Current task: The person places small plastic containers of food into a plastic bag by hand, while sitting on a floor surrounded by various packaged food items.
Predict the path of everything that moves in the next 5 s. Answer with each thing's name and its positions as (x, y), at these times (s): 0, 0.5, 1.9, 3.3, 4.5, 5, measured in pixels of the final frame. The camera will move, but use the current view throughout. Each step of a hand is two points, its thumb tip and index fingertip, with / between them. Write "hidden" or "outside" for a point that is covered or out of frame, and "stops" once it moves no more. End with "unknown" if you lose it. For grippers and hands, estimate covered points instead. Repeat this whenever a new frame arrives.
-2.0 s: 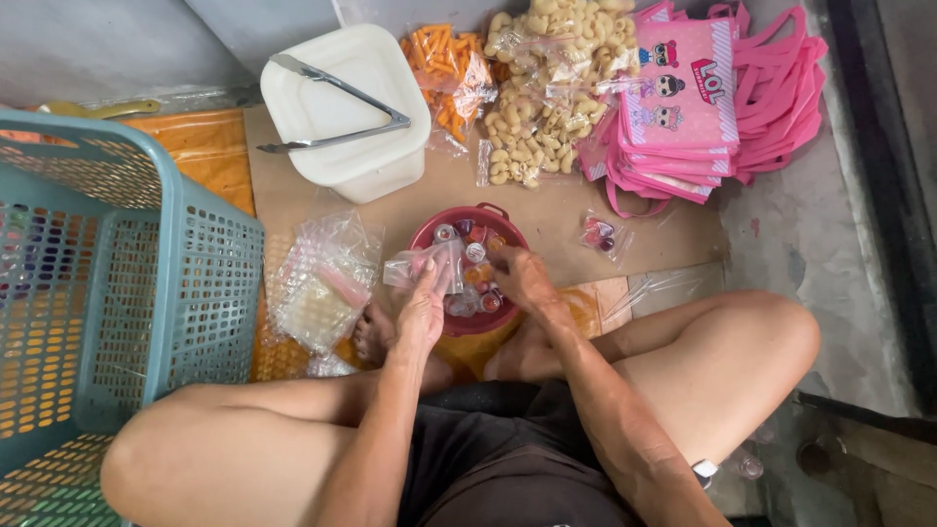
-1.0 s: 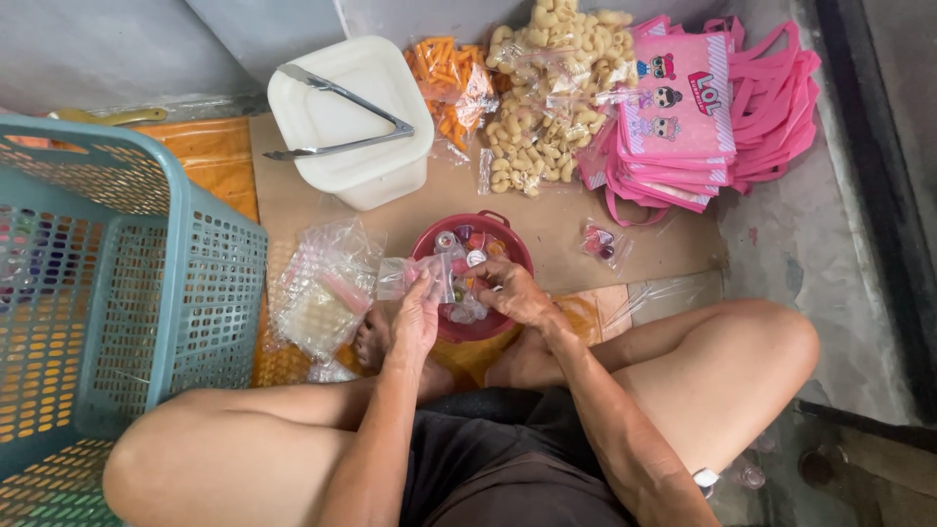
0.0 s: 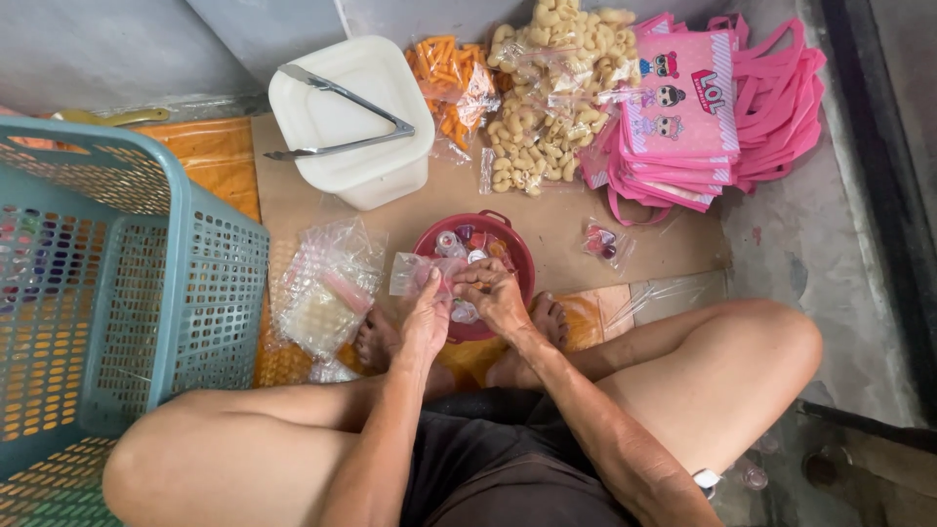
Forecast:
red jelly cup: (453, 284) (432, 288) (428, 282) (424, 290) hidden hidden
left hand: (442, 271)/(432, 269) (429, 265)/(433, 262) (456, 276)/(433, 263) (421, 268)/(420, 268) (436, 269)/(428, 264) (436, 269)/(427, 267)
right hand: (457, 287)/(456, 277) (458, 283)/(444, 274) (458, 294)/(464, 274) (463, 285)/(459, 264) (468, 270)/(460, 258) (470, 309)/(468, 298)

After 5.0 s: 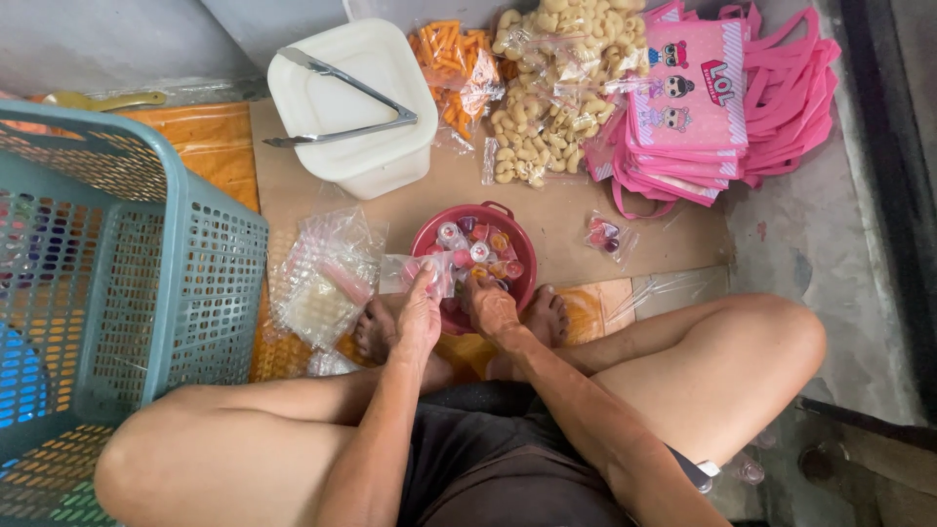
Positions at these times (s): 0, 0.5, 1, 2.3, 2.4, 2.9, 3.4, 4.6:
clear zip bag (pink and white jellies): (417, 274) (415, 275) (426, 275) (438, 269) (443, 267) (468, 284) stops
left hand: (438, 262)/(428, 260) (441, 262)/(429, 265) (436, 265)/(435, 264) (442, 270)/(445, 261) (434, 266)/(442, 257) (464, 266)/(462, 263) stops
right hand: (471, 302)/(469, 291) (473, 275)/(472, 257) (455, 274)/(456, 276) (462, 280)/(451, 272) (471, 275)/(462, 270) (482, 261)/(484, 243) (484, 260)/(491, 240) (474, 265)/(487, 246)

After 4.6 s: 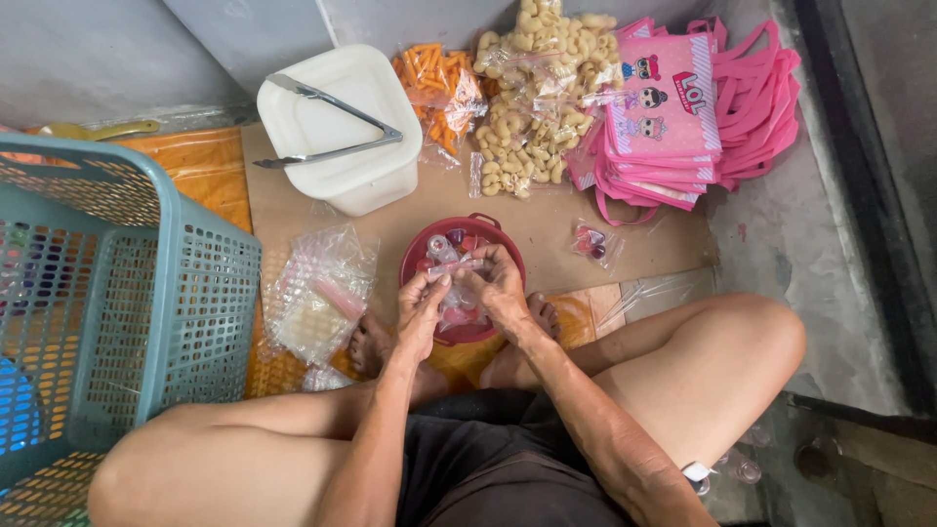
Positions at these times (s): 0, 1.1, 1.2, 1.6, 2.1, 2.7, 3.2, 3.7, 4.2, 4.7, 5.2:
clear zip bag (pink and white jellies): (457, 291) (460, 292) (468, 290) (576, 267) (596, 321) stops
clear zip bag (purple and green jellies): hidden hidden hidden hidden hidden (324, 254) (434, 278) (406, 286) (395, 276) (397, 274) (404, 283)
left hand: (450, 273)/(453, 274) (442, 275)/(440, 277) (446, 277)/(447, 279) (370, 286)/(380, 286) (346, 276)/(338, 269) (338, 265)/(326, 255) (460, 273)/(439, 270) (419, 285)/(390, 288) (401, 270)/(398, 267) (412, 268)/(394, 271) (412, 264)/(397, 280)
right hand: (461, 273)/(473, 254) (471, 266)/(486, 255) (479, 265)/(493, 255) (604, 236)/(619, 226) (499, 277)/(508, 256) (485, 268)/(492, 249) (452, 279)/(463, 279) (458, 244)/(453, 240) (460, 260)/(461, 258) (475, 269)/(481, 255) (472, 273)/(474, 275)

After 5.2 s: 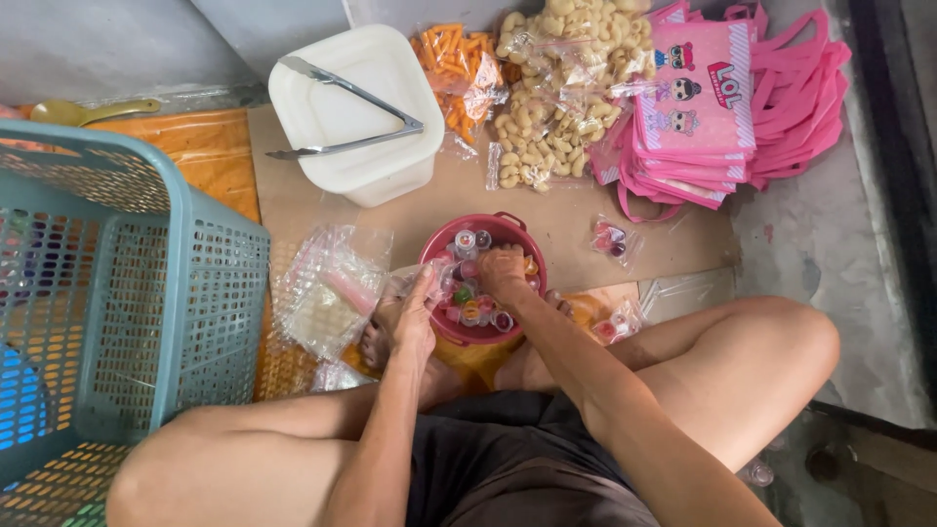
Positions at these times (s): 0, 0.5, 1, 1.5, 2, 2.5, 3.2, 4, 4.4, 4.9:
purple jelly cup: hidden hidden hidden (452, 276) (422, 265) (424, 262) (431, 269) (436, 269) (426, 273) (427, 272)
left hand: (434, 264)/(417, 279) (425, 265)/(412, 276) (450, 270)/(433, 272) (459, 272)/(446, 269) (428, 264)/(414, 266) (428, 263)/(414, 264) (443, 270)/(426, 260) (451, 274)/(433, 270) (435, 277)/(426, 274) (435, 278)/(424, 275)
right hand: (487, 267)/(488, 268) (495, 264)/(496, 260) (459, 290)/(459, 270) (469, 279)/(469, 271) (461, 290)/(455, 279) (461, 280)/(457, 269) (461, 290)/(455, 269) (453, 287)/(450, 278) (710, 267)/(709, 247) (612, 329)/(619, 311)

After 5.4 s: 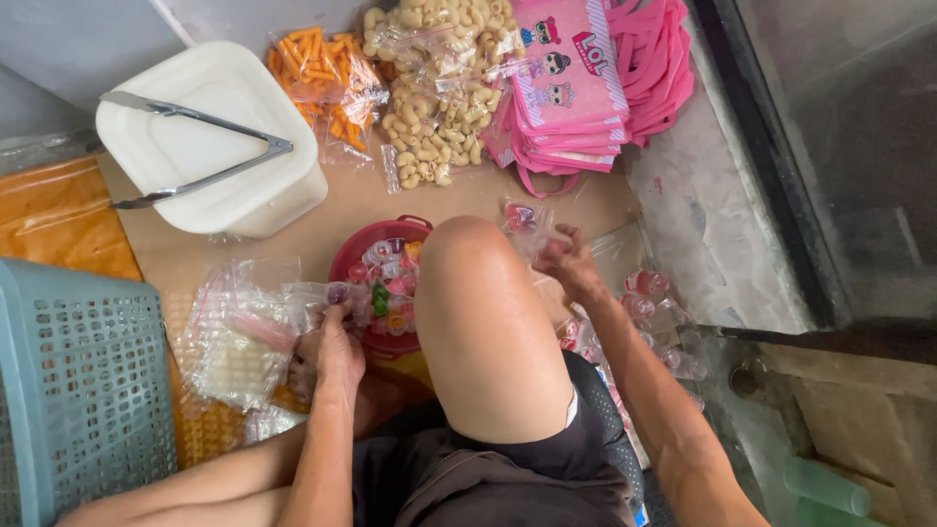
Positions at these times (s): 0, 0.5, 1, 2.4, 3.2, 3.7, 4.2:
clear zip bag (pink and white jellies): (548, 246) (511, 183) stops
clear zip bag (purple and green jellies): (325, 303) (340, 290) (367, 300) (330, 300) (331, 306) stops
purple jelly cup: (338, 296) (353, 280) (351, 308) (320, 296) stops
green jelly cup: (379, 299) hidden hidden hidden hidden (381, 266) (354, 295)
left hand: (350, 300)/(341, 304) (373, 286)/(364, 287) (374, 290)/(372, 288) (339, 288)/(331, 287) (354, 295)/(334, 292) (348, 291)/(333, 295) (349, 288)/(340, 290)
right hand: (538, 256)/(560, 230) (588, 168)/(588, 138) (395, 311)/(411, 296) (400, 313)/(399, 304) (386, 323)/(372, 303) (374, 281)/(370, 259) (361, 303)/(352, 290)

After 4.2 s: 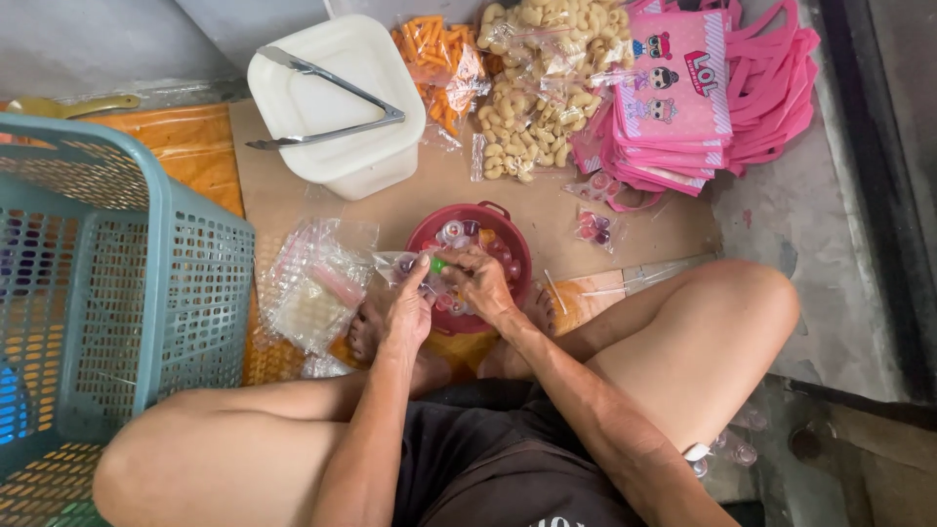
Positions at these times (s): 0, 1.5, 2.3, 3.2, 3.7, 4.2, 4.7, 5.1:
clear zip bag (purple and green jellies): (410, 272) (403, 263) (439, 274) (447, 268) (443, 270) (476, 279) stops
purple jelly cup: (404, 265) (398, 260) (430, 274) (434, 265) (430, 269) hidden hidden hidden
green jelly cup: (436, 263) (421, 253) (457, 269) (456, 261) (448, 263) (471, 288) stops
green jelly cup: hidden (457, 248) (468, 279) (464, 277) (461, 279) (484, 286) stops
left hand: (433, 256)/(422, 257) (434, 258)/(411, 255) (447, 269)/(441, 268) (457, 267)/(450, 257) (456, 268)/(453, 259) (470, 272)/(471, 262) (464, 267)/(465, 260) (465, 265)/(468, 260)
right hand: (442, 272)/(436, 258) (452, 259)/(453, 235) (472, 286)/(473, 274) (477, 279)/(473, 274) (479, 279)/(463, 270) (489, 267)/(488, 252) (492, 260)/(500, 246) (489, 263)/(499, 244)

